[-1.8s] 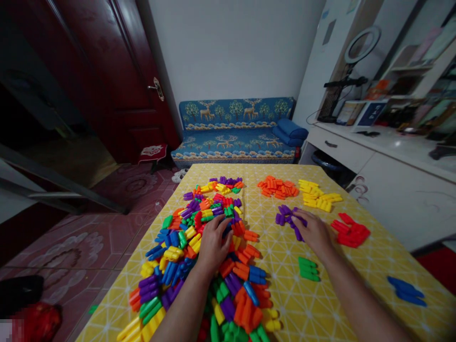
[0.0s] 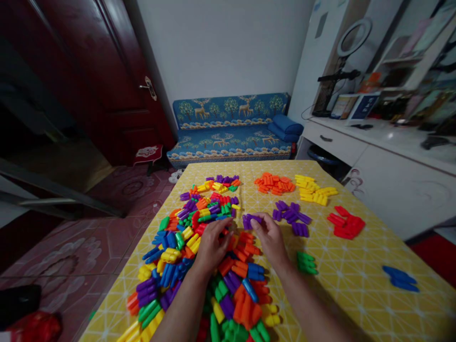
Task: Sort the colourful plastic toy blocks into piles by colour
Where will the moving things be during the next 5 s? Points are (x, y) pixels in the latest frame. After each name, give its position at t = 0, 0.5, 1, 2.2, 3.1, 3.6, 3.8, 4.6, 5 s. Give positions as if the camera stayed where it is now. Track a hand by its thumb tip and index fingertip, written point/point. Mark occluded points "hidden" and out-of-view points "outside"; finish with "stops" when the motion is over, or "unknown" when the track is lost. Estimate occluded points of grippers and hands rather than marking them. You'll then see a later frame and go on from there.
purple toy block: (251, 221) (315, 226) (292, 219) hidden hidden hidden hidden hidden hidden
orange toy block: (247, 237) (247, 237) (247, 237) (245, 232) (255, 233) (264, 225) (266, 220) (263, 200) (261, 192)
orange toy block: hidden hidden hidden (240, 238) (241, 230) stops
right hand: (253, 220)/(252, 219) (317, 223)/(317, 222) (287, 220)/(287, 218) (257, 242)/(243, 221) (251, 239)/(249, 223) (260, 225)/(261, 217) (266, 218)/(266, 212) unknown

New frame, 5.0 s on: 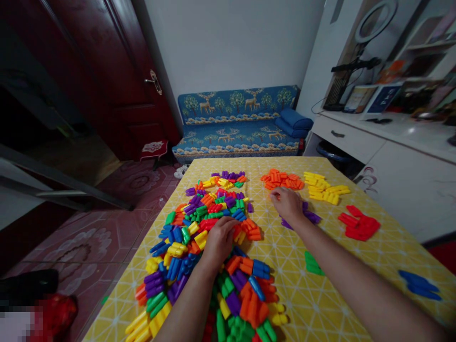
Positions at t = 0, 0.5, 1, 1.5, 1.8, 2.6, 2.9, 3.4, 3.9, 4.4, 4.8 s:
orange toy block: (249, 225) (249, 225) (249, 230) (269, 192) (266, 193) (269, 187) (270, 183) hidden hidden hidden hidden
orange toy block: (254, 234) (254, 234) (254, 237) (262, 236) (262, 236) (262, 236) (262, 236) (262, 236) (262, 236) (262, 236) (288, 186)
right hand: (273, 196)/(271, 195) (265, 203)/(269, 192) (252, 237)/(243, 227) (268, 198)/(268, 196) (270, 197)/(269, 195) (252, 201)/(264, 191) (255, 196)/(267, 187) (284, 189)/(290, 191) (279, 190)/(278, 183) (260, 244)/(256, 233) (281, 191)/(285, 188)

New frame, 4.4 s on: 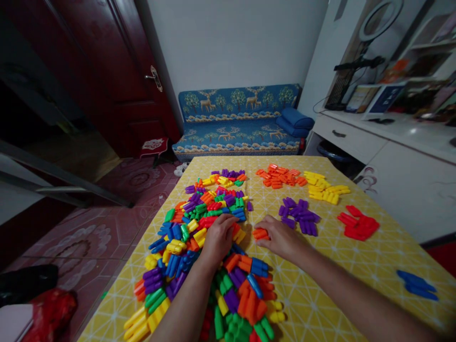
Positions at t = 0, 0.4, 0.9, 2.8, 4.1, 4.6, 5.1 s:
orange toy block: (261, 234) (288, 185) (286, 185) hidden hidden hidden hidden
green toy block: hidden hidden hidden hidden (240, 194) (234, 196) (240, 210)
left hand: (232, 226)/(241, 221) (231, 226)/(241, 221) (231, 226)/(240, 220) (232, 224)/(239, 220) (233, 206)/(245, 203) (237, 202)/(239, 192) (238, 209)/(243, 205)
right hand: (259, 242)/(256, 231) (281, 190)/(285, 187) (288, 190)/(289, 192) unknown

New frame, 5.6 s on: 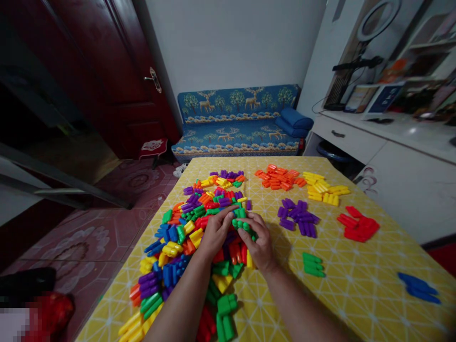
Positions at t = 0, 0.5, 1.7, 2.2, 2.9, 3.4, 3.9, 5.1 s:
green toy block: (241, 214) (301, 254) (320, 269) stops
green toy block: (242, 226) (292, 255) (304, 264) stops
purple toy block: hidden hidden hidden hidden hidden (238, 188) (279, 207) (280, 213)
left hand: (234, 213)/(238, 207) (238, 218)/(241, 212) (238, 219)/(241, 214) (233, 211)/(239, 208) (223, 205)/(230, 200) (239, 188)/(241, 187) (277, 207)/(277, 205) (241, 212)/(246, 199)
right hand: (242, 227)/(239, 221) (295, 256)/(293, 254) (317, 246)/(314, 239) (249, 232)/(248, 217) (248, 233)/(247, 222) (249, 234)/(247, 224) unknown

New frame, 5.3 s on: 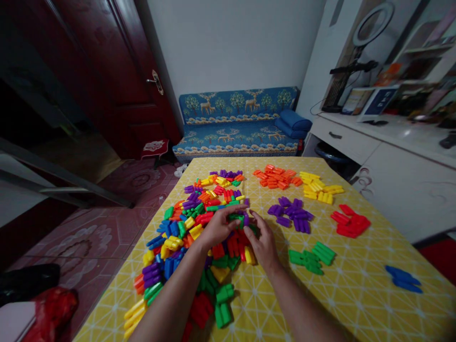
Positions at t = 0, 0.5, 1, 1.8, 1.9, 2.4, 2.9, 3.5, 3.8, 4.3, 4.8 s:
green toy block: (252, 229) (253, 233) (253, 233) hidden hidden hidden (254, 242) stops
purple toy block: (249, 220) (253, 218) (252, 218) (255, 221) (254, 221) (254, 222) (323, 220) (307, 211) stops
purple toy block: hidden (191, 201) (194, 198) (221, 211) (225, 213) (245, 223) (250, 228) (250, 228) (251, 233) (256, 226) hidden
left hand: (241, 221)/(248, 206) (230, 220)/(240, 211) (198, 201)/(194, 190) (247, 231)/(256, 213) (245, 231)/(255, 214) (240, 231)/(252, 215) (240, 230)/(251, 220) (237, 226)/(249, 216) (239, 225)/(246, 215) (235, 219)/(239, 216) (239, 221)/(243, 221)
right hand: (247, 226)/(250, 212) (257, 222)/(257, 218) (255, 221)/(255, 219) (256, 225)/(255, 217) (254, 227)/(253, 219) (254, 225)/(257, 216) (316, 219)/(320, 216) (275, 221)/(275, 210) (248, 237)/(245, 220) (254, 227)/(253, 221) (249, 227)/(248, 217)

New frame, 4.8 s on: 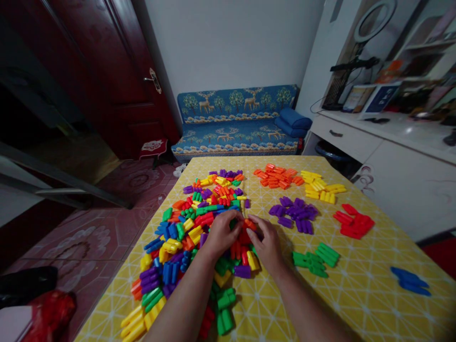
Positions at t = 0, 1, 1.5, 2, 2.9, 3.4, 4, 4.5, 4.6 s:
green toy block: (257, 245) (257, 245) (257, 245) (257, 245) (255, 245) (250, 240) (244, 233) stops
purple toy block: hidden hidden (254, 231) (254, 231) (253, 232) (263, 215) (272, 199) (275, 201) (275, 201)
orange toy block: (250, 224) (248, 223) (264, 208) hidden hidden hidden hidden hidden hidden
left hand: (239, 223)/(244, 223) (250, 228)/(252, 221) (244, 219)/(245, 211) (242, 220)/(247, 216) (240, 218)/(245, 218) (247, 224)/(246, 216) (247, 226)/(246, 220) (246, 225)/(246, 214) (244, 221)/(245, 211)
right hand: (251, 229)/(249, 218) (253, 226)/(249, 219) (261, 208)/(266, 202) unknown

